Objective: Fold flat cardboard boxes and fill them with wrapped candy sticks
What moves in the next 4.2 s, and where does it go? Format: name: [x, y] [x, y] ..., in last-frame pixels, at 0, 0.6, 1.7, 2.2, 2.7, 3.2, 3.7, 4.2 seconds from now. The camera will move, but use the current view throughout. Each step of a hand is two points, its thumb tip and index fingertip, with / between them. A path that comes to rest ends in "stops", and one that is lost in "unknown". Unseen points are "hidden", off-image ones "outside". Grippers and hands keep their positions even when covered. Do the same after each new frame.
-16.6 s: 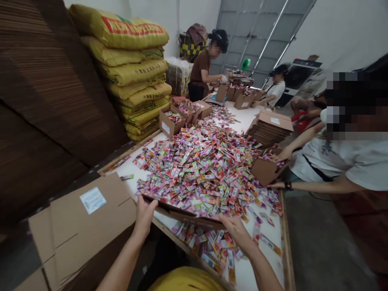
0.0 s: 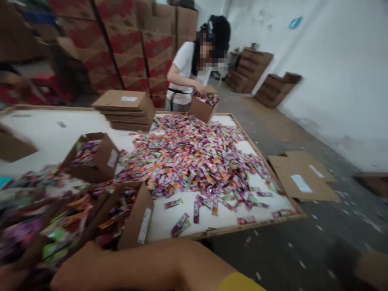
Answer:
brown cardboard box with label: [300, 181] [300, 181] [285, 178] [224, 199] [215, 202] [223, 207] [223, 207] [217, 207]

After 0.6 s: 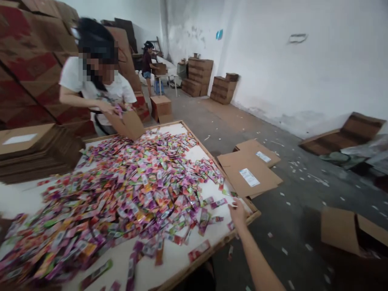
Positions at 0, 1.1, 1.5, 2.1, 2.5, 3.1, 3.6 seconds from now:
brown cardboard box with label: [247, 174] [212, 188] [148, 247] [144, 253] [151, 259] [145, 263] [145, 260]
right hand: [229, 206]/[230, 200] [241, 189]/[238, 185] [165, 214]/[168, 213] [159, 238]/[157, 223] [163, 257]/[156, 230] [151, 260]/[149, 246] [155, 251]/[150, 250]

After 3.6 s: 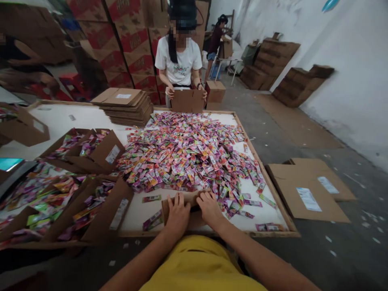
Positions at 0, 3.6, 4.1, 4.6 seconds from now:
brown cardboard box with label: [189, 209] [175, 199] [170, 195] [174, 195]
bunch of wrapped candy sticks: hidden [177, 195] [176, 202] [181, 199]
left hand: [188, 211]/[187, 209] [157, 204]/[159, 204] [157, 208]/[158, 196] [159, 206]/[157, 197]
right hand: [202, 207]/[198, 205] [191, 189]/[181, 184] [179, 210]/[166, 205] [180, 166]/[179, 164]

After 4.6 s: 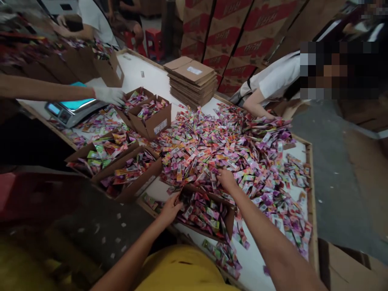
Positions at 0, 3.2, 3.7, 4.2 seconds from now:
brown cardboard box with label: [205, 213] hidden [123, 167] [123, 167]
brown cardboard box with label: [352, 272] hidden hidden [261, 254]

